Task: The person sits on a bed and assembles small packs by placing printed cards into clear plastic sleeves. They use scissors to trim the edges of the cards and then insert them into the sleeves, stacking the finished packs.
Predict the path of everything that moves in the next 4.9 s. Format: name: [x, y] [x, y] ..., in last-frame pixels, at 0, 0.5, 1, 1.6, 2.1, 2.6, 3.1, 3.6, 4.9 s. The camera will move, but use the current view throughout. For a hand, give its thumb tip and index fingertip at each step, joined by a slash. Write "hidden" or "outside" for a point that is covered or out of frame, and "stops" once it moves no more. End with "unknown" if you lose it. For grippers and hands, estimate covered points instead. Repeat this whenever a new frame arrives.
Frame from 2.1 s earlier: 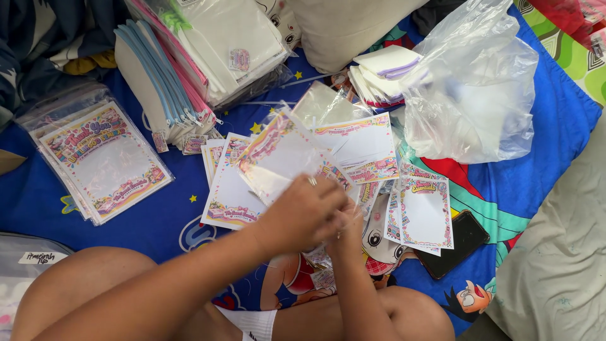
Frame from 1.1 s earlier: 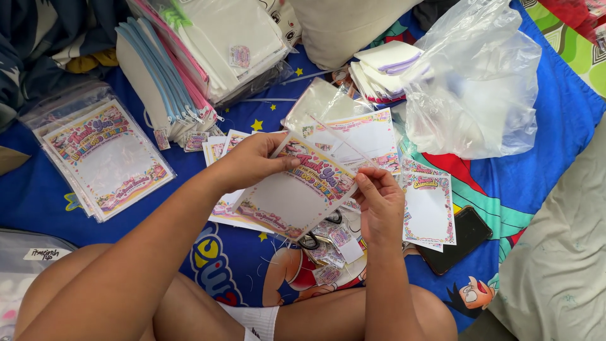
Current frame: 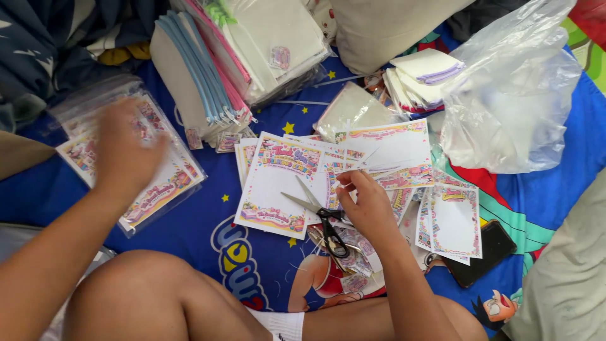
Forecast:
printed thank-you card in clear sleeve: [135, 170] [140, 158] stops
printed thank-you card: [278, 185] [290, 170] [435, 159] [510, 132] [504, 137] [498, 136] [499, 136] [502, 138] [443, 155]
clear plastic sleeve: hidden hidden [374, 112] [347, 96] [317, 112] [322, 145] [326, 149] [324, 150] [305, 119]
left hand: [164, 143]/[136, 114] [251, 156]/[254, 146] [379, 104]/[370, 88] [367, 71]/[368, 68] [312, 73]/[312, 73] [352, 177]/[351, 149] [369, 195]/[367, 172] [358, 197]/[362, 185] [290, 137]/[280, 118]
right hand: [339, 190]/[342, 180] [360, 191]/[366, 176] [470, 169]/[472, 172] [517, 175]/[516, 176] [512, 173]/[513, 171] [504, 171]/[504, 169] [499, 170]/[500, 168] [500, 169]/[500, 169] [440, 172]/[439, 167]

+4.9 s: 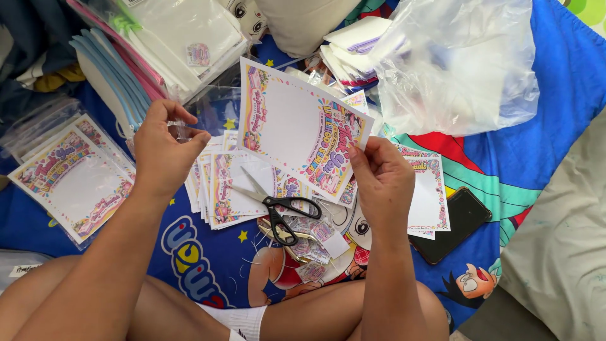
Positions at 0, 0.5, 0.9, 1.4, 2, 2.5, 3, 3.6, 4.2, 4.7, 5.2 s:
printed thank-you card: [301, 128] [302, 130] [291, 135] [313, 119] [331, 117] [349, 111] [289, 138] [281, 168] [278, 172] [353, 128] [296, 162]
clear plastic sleeve: [216, 116] [218, 127] [217, 136] [200, 113] [221, 101] [228, 121] [248, 167] [267, 172] [261, 171] [250, 175] [242, 174]
left hand: [204, 136]/[185, 119] [205, 137]/[185, 109] [209, 139]/[202, 122] [180, 101]/[164, 88] [208, 129]/[198, 99] [190, 139]/[202, 134] [251, 168]/[271, 167] [270, 166]/[269, 155] [249, 167]/[268, 145] [242, 166]/[258, 145] [248, 165]/[256, 142]
right hand: [352, 147]/[353, 142] [349, 149]/[351, 144] [338, 153]/[340, 148] [363, 147]/[365, 143] [377, 143]/[378, 138] [393, 140]/[398, 136] [320, 158]/[318, 149] [286, 174]/[291, 169] [292, 171]/[302, 175] [378, 156]/[380, 131] [335, 181]/[328, 156]

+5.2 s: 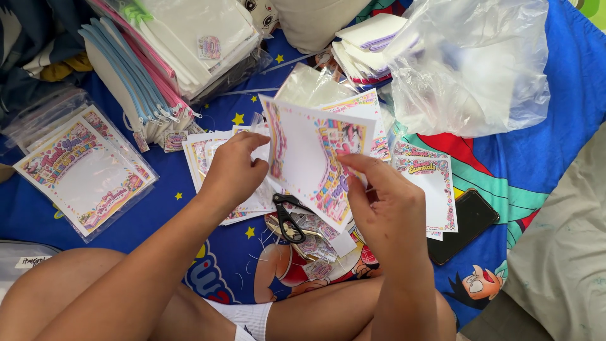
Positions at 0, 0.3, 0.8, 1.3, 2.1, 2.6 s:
printed thank-you card: [314, 159] [309, 180] [309, 182] [311, 182] [317, 185] [305, 178]
clear plastic sleeve: [254, 170] [254, 169] [249, 166] [247, 166] [241, 167] [249, 169]
left hand: [260, 161]/[268, 139] [268, 164]/[270, 135] [276, 174]/[273, 127] [276, 183]/[279, 133] [274, 187]/[275, 139] [279, 188]/[283, 139]
right hand: [352, 179]/[347, 154] [342, 194]/[334, 167] [343, 197]/[333, 170] [348, 197]/[339, 171] [355, 198]/[348, 171] [337, 190]/[332, 165]

